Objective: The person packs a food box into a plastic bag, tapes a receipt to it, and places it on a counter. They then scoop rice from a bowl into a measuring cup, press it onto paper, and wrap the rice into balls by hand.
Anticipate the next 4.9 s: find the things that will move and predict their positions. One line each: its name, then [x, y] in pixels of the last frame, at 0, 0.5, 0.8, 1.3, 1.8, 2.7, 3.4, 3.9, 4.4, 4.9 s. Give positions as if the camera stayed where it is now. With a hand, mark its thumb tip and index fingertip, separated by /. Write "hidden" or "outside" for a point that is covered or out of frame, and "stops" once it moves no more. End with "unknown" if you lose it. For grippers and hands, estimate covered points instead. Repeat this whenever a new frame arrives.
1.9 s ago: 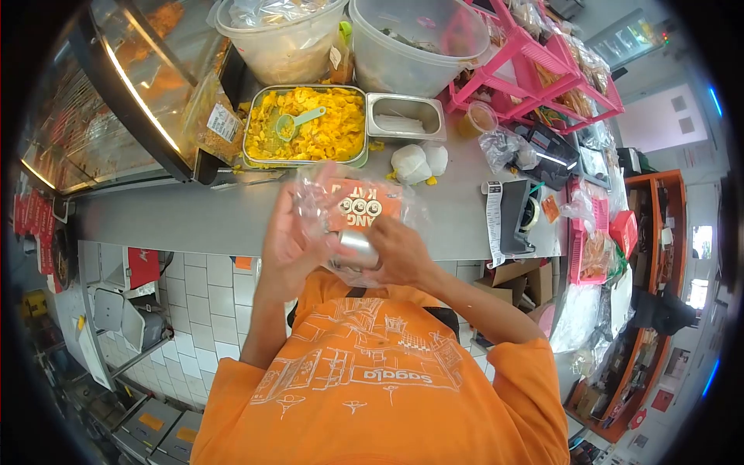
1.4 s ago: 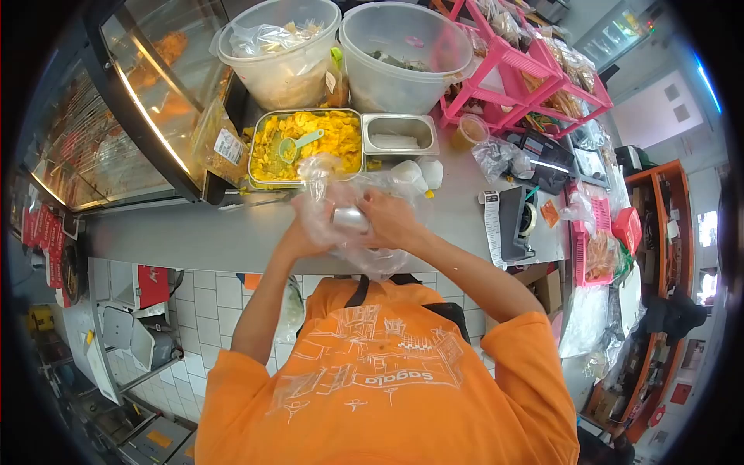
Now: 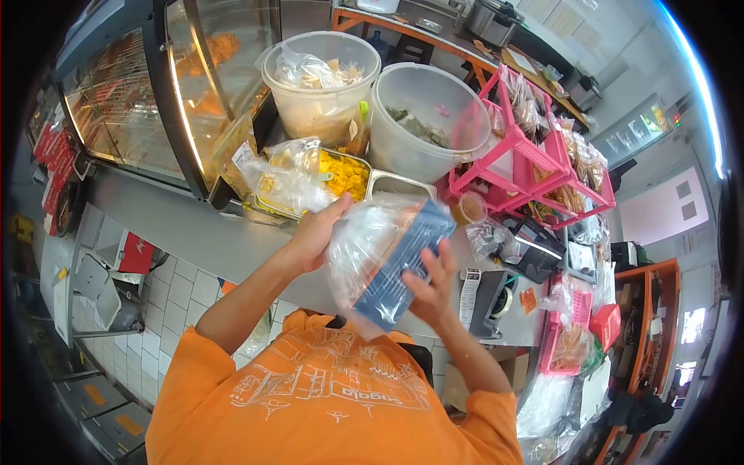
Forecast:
orange and blue food box: [398, 265] [368, 247] [365, 276] [355, 272] [362, 272] [367, 269] [353, 287] stops
clear plastic bag: [363, 246] [342, 230] [345, 247] [345, 259] [347, 265] [356, 281] [336, 271] [342, 272] [339, 275] [338, 278]
thin white cable tie: hidden hidden hidden hidden [408, 193] [370, 256] [364, 266] [359, 273] stops
left hand: [357, 253]/[358, 223] [330, 204]/[330, 189] [318, 235]/[327, 220] [336, 273]/[338, 264] [357, 268]/[352, 252] [346, 283]/[350, 268] [340, 280]/[343, 273] [351, 283]/[356, 276] stops
right hand: [395, 279]/[400, 276] [373, 266]/[417, 248] [389, 205]/[387, 205] [399, 201]/[401, 200] [410, 195]/[408, 191] [381, 263]/[377, 255] [348, 279]/[354, 275] [358, 278]/[361, 274] stops

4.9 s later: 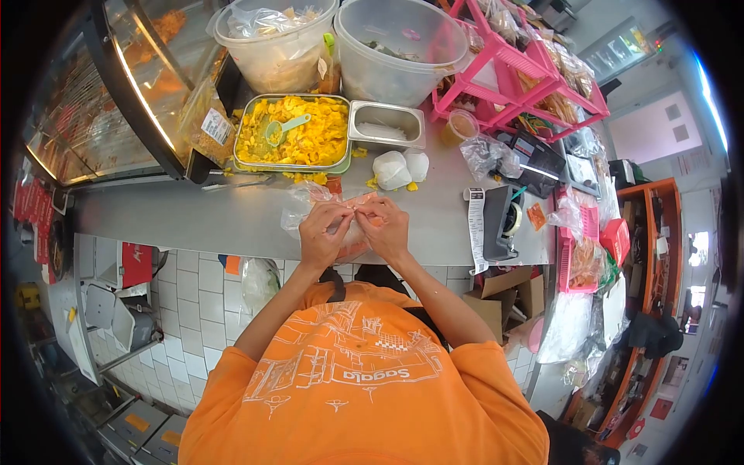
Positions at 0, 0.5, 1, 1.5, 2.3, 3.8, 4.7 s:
orange and blue food box: [353, 227] [353, 227] [353, 227] [375, 225] [421, 223] [379, 242] [381, 236]
clear plastic bag: [336, 217] [335, 220] [337, 220] [362, 219] [415, 213] [372, 219] [372, 214]
printed paper receipt: [475, 229] [475, 229] [475, 229] [475, 229] [471, 207] [377, 245] [377, 240]
strip of clear tape: hidden hidden hidden hidden hidden [516, 263] [390, 236]
left hand: [351, 218]/[350, 211] [350, 216]/[349, 210] [351, 216]/[350, 207] [365, 230]/[375, 216] [478, 187]/[475, 178] [377, 239]/[385, 223] [378, 236]/[389, 219]
right hand: [358, 212]/[362, 205] [360, 209]/[363, 203] [358, 214]/[358, 206] [512, 216]/[508, 218] [511, 269]/[502, 264] [515, 254]/[518, 259] [395, 234]/[395, 252]

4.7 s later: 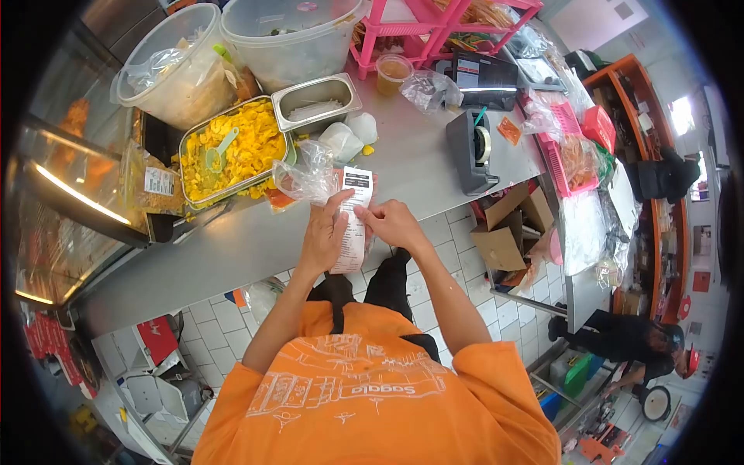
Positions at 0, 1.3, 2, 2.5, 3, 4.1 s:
orange and blue food box: [349, 215] [344, 214] [585, 321] [627, 350] [652, 321] [657, 148]
clear plastic bag: [329, 198] [332, 208] [584, 318] [629, 344] [653, 316] [658, 146]
printed paper receipt: [351, 220] [346, 214] [582, 322] [620, 354] [648, 327] [655, 145]
left hand: [346, 216]/[350, 195] [323, 221]/[320, 201] [595, 310]/[583, 311] [635, 348]/[634, 346] [658, 316]/[662, 312] [632, 161]/[630, 161]
right hand: [363, 206]/[372, 225] [460, 333]/[467, 331] [559, 367]/[553, 361] [615, 363]/[609, 358] [636, 332]/[636, 328] [657, 150]/[655, 148]

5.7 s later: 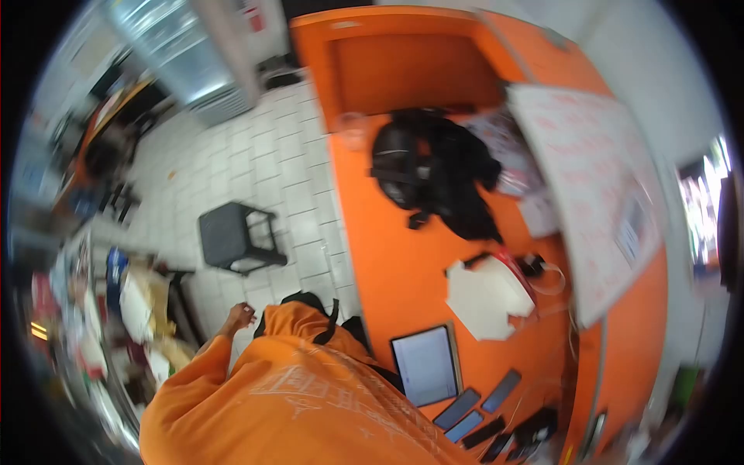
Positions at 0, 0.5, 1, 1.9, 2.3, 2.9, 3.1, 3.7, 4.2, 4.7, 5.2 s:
left hand: [254, 315]/[253, 315] [231, 320]/[233, 321] [181, 174]/[177, 176] [168, 167]/[168, 173] [113, 155]/[113, 156] [110, 110]/[110, 110] [106, 110]/[107, 110] [110, 112]/[111, 110] [107, 108]/[109, 106] [110, 113]/[111, 114] [112, 110]/[113, 110]
right hand: [518, 296]/[507, 286] [388, 143]/[385, 139] [245, 115]/[250, 108] [181, 77]/[182, 77] [167, 106]/[169, 106] [110, 110]/[114, 109] [112, 109]/[115, 108] [115, 101]/[116, 102] [111, 103]/[113, 101] stops

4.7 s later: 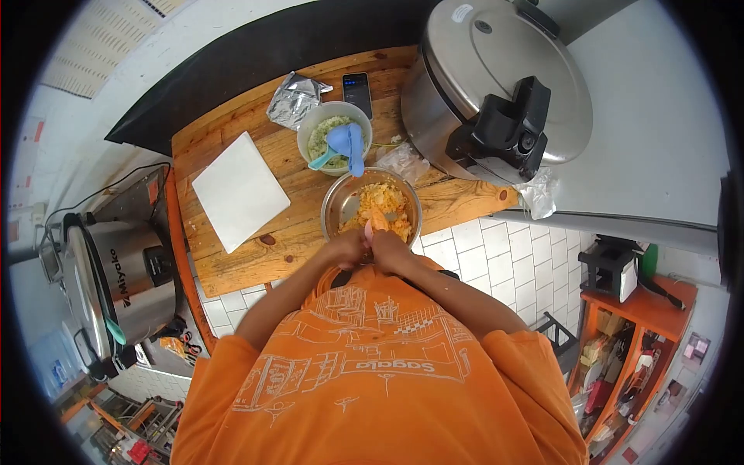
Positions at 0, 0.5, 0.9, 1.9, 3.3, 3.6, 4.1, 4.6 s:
pink measuring cup: [364, 228] [358, 209] [362, 209] [342, 218] [376, 241] [389, 222] stops
pink rice paddle: [378, 220] [374, 210] [381, 212] [387, 213] [364, 207] stops
plastic tub of green rice with blue scoops: [335, 138] [335, 138] [335, 138] [335, 138] [335, 138] [335, 138] [265, 112] [227, 102]
round portion of orange rice: hidden hidden [363, 205] [339, 217] [231, 186] stops
left hand: [363, 256]/[361, 254] [357, 238]/[350, 230] [357, 236]/[359, 239] [339, 254]/[351, 258] [233, 228]/[211, 201] [235, 225]/[213, 200] [222, 216]/[209, 202] [204, 178]/[201, 173]
right hand: [372, 252]/[374, 241] [379, 242]/[382, 224] [401, 248]/[399, 233] [388, 227]/[390, 222] [372, 228]/[383, 219] [379, 144]/[382, 143] [292, 102]/[295, 105] [247, 159]/[248, 141]

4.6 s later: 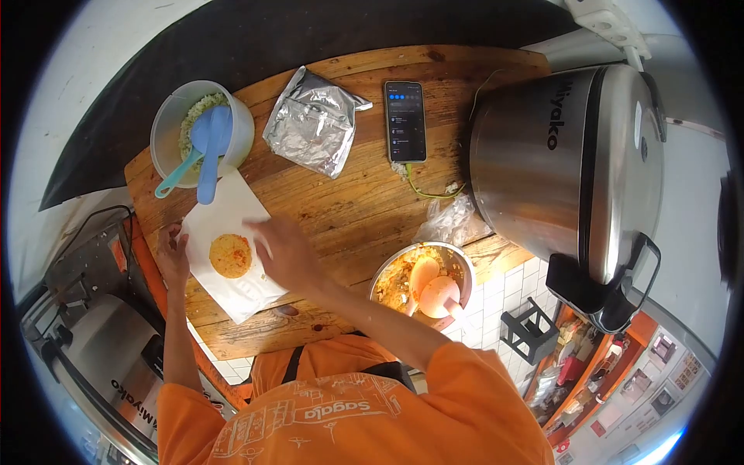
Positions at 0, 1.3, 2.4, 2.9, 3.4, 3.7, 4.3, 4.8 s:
white wrapping paper sheet: [232, 248] [233, 241] [231, 247] [238, 261] [235, 263] [242, 286] [246, 277] [251, 281]
round portion of orange rice: [230, 256] [230, 259] [230, 259] [238, 285] [227, 276] [232, 281] [240, 290] [239, 290]
left hand: [184, 235]/[179, 228] [256, 314]/[250, 306] [223, 309]/[214, 305] [214, 310]/[221, 311] [229, 293]/[206, 279] [218, 296]/[199, 287] [217, 301]/[213, 289] [244, 307]/[236, 298]
right hand: [256, 241]/[250, 210] [280, 269]/[280, 248] [286, 282]/[279, 270] [269, 283]/[275, 281] [217, 250]/[208, 236] [237, 297]/[224, 286] [258, 274]/[256, 272] [232, 308]/[239, 290]

